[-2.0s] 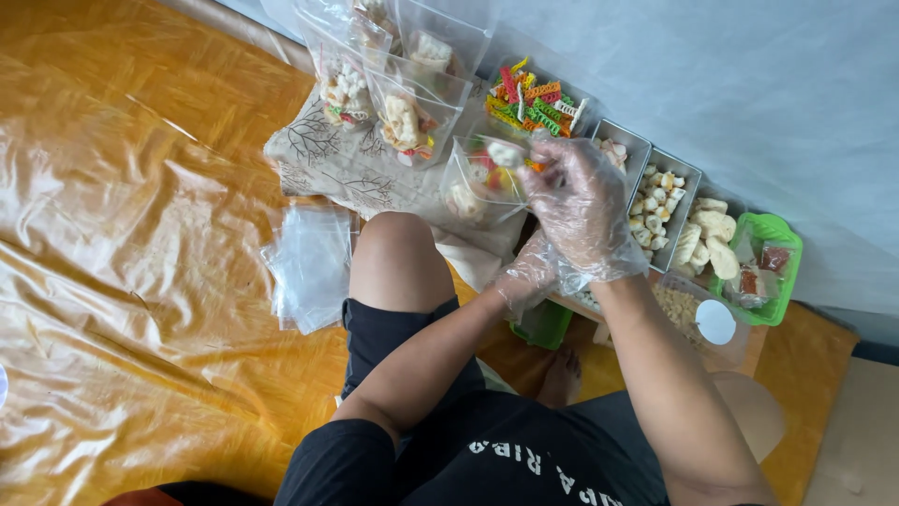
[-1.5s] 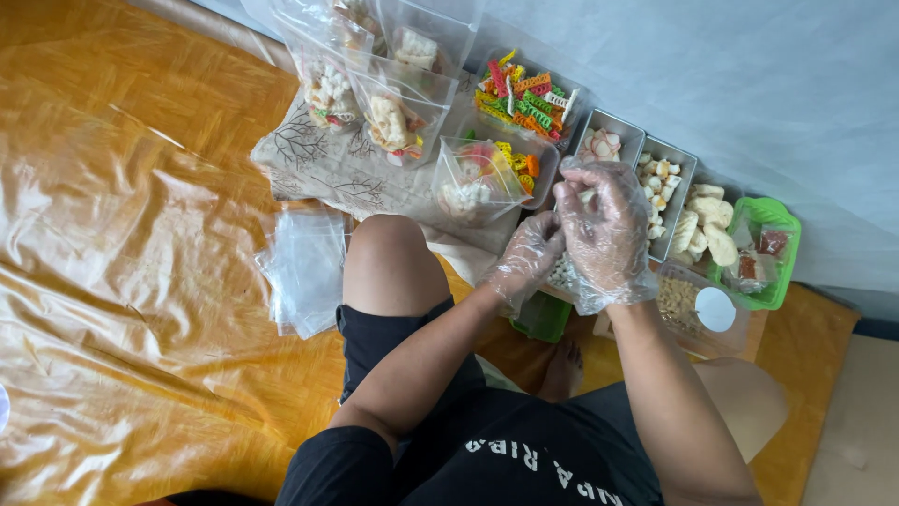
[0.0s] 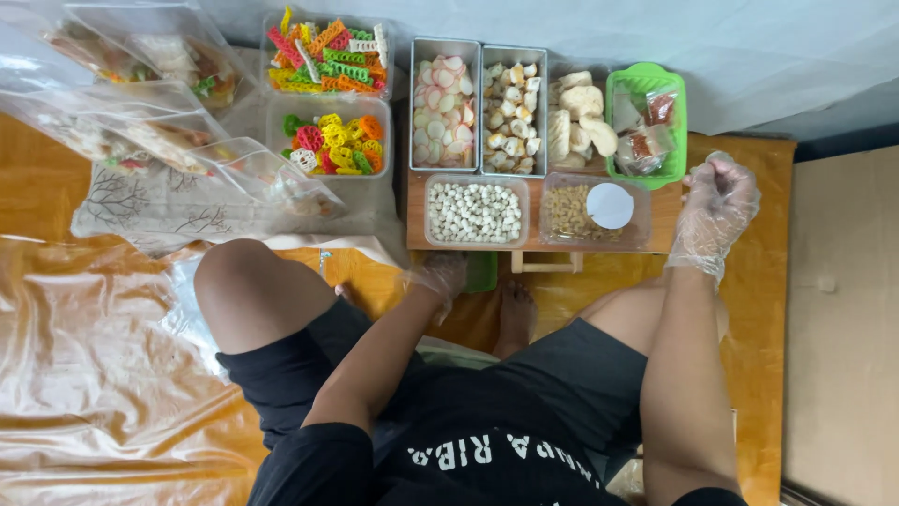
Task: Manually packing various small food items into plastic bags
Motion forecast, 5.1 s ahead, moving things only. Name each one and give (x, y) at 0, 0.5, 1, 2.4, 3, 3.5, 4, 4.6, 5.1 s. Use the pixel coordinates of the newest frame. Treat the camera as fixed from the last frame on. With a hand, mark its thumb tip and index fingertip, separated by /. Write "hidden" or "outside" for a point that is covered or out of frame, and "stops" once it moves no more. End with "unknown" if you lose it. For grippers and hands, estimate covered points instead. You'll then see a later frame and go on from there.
small clear plastic bag: hidden hidden hidden (482, 220) (480, 225) (477, 231) (487, 231) (486, 249) (493, 244)
left hand: (446, 306)/(456, 265) (469, 297)/(469, 264) (469, 283)/(468, 269) (471, 209)/(471, 203) (466, 212)/(468, 205) (482, 222)/(483, 208) (502, 254)/(489, 220) (503, 254)/(506, 231) (513, 248)/(506, 226)
right hand: (709, 169)/(712, 162) (732, 168)/(740, 158) (710, 162)/(714, 153) (499, 227)/(502, 216) (495, 232)/(504, 210) (485, 231)/(495, 223) (492, 237)/(497, 238) (490, 251)/(495, 253) (574, 247)/(571, 249)

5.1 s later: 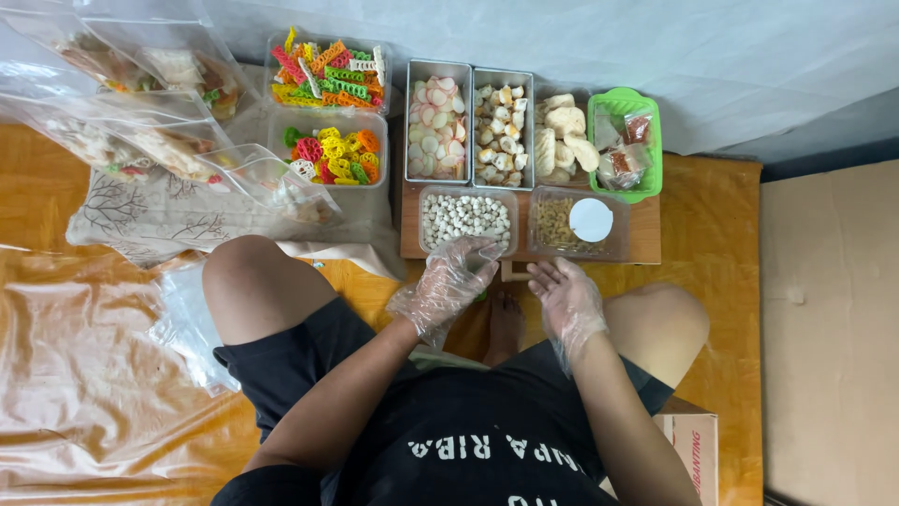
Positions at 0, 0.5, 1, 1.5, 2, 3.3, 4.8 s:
small clear plastic bag: (482, 256) (538, 251) (556, 220) (558, 220) (557, 218) (565, 215) (571, 215)
clear container lid with white round label: (577, 222) (605, 188) stops
left hand: (500, 259)/(494, 239) (556, 256)/(555, 239) (578, 214)/(574, 204) (573, 225)/(573, 210) (575, 235)/(568, 212) (582, 228)/(578, 203) (587, 219)/(580, 200)
right hand: (558, 259)/(555, 261) (611, 221)/(620, 202) (562, 229)/(572, 210) (575, 223)/(574, 212) (597, 219)/(599, 212) (596, 214)/(600, 203) (596, 223)/(599, 202)

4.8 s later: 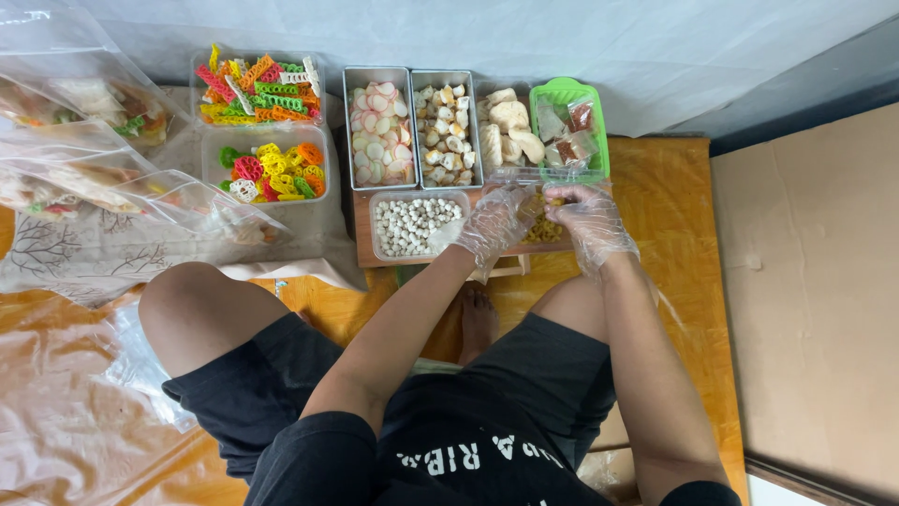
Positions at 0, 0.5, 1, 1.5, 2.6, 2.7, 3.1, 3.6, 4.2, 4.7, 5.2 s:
right hand: (542, 212)/(543, 191) (544, 213)/(545, 189) (557, 211)/(546, 190) (555, 207)/(549, 189) (534, 218)/(530, 213) (536, 227)/(533, 214) (536, 217)/(539, 201) (537, 210)/(538, 194) (542, 203)/(542, 187) (552, 201)/(544, 191) (527, 218)/(525, 214)

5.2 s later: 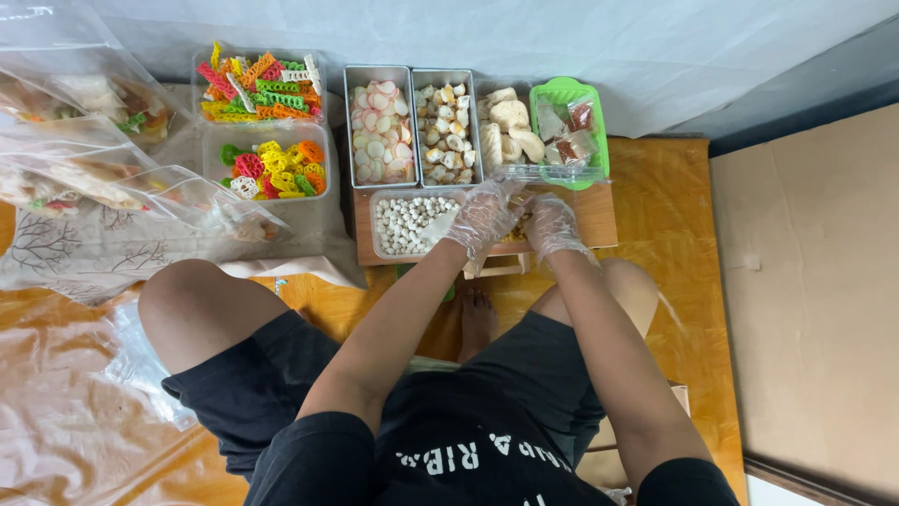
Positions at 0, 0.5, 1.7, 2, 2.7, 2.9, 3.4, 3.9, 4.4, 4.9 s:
right hand: (528, 217)/(526, 213) (545, 206)/(547, 195) (538, 199)/(542, 188) (548, 196)/(543, 186) (533, 216)/(528, 208) (540, 212)/(541, 202) (543, 205)/(543, 191) (546, 200)/(540, 183) (548, 205)/(537, 187) (538, 199)/(539, 186)

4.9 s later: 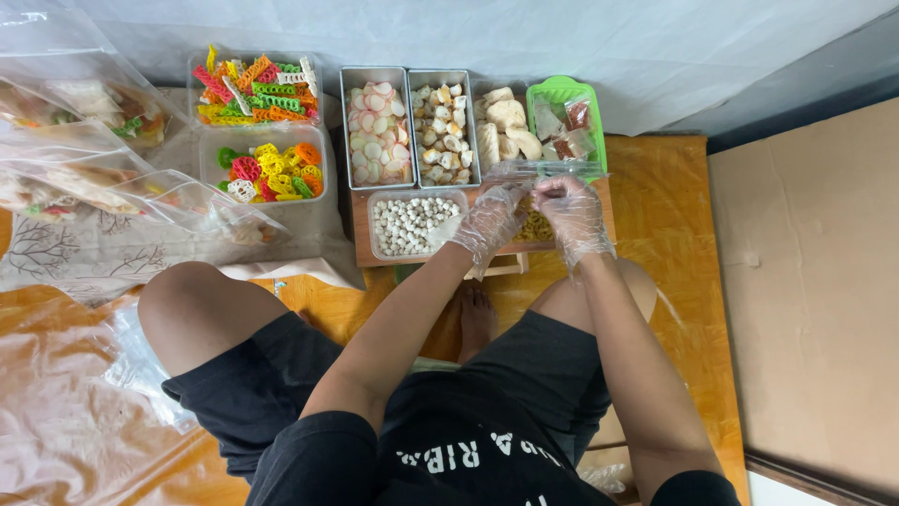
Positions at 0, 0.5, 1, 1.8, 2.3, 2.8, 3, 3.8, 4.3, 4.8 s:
small clear plastic bag: (518, 204) (521, 206) (515, 219) (396, 244) (361, 246) (362, 246) (368, 249) (379, 248) stops
left hand: (528, 214)/(527, 191) (530, 210)/(526, 193) (528, 236)/(525, 212) (423, 250)/(413, 220) (381, 248)/(375, 216) (384, 250)/(380, 224) (387, 251)/(384, 223) (397, 252)/(396, 221) stops
right hand: (534, 199)/(535, 186) (530, 204)/(537, 197) (529, 220)/(535, 217) (411, 240)/(410, 228) (388, 248)/(383, 235) (385, 255)/(387, 235) (390, 261)/(393, 245) (395, 262)/(402, 251) stops

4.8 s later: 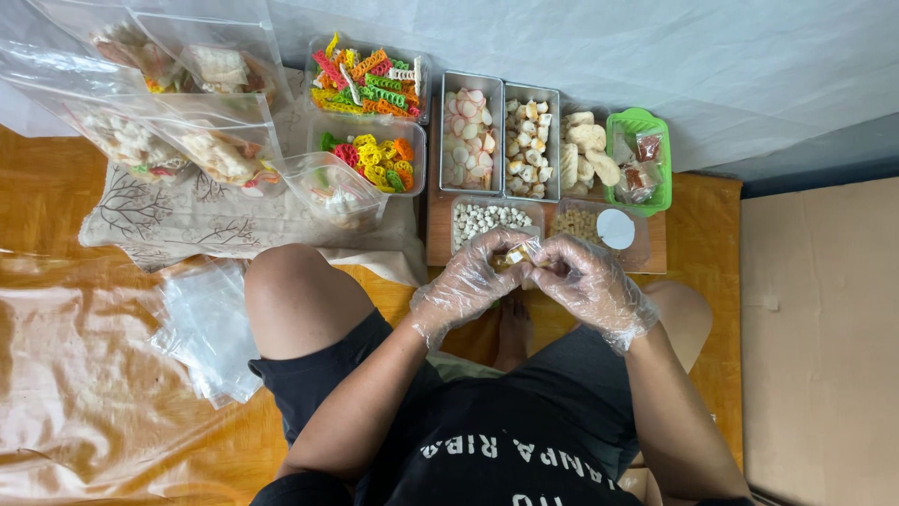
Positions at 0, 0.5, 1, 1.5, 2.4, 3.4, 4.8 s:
left hand: (534, 264)/(535, 239) (534, 264)/(537, 238) (533, 262)/(533, 238) (529, 263)/(529, 242) (536, 276)/(540, 268) (533, 277)/(531, 266) (545, 274)/(545, 238)

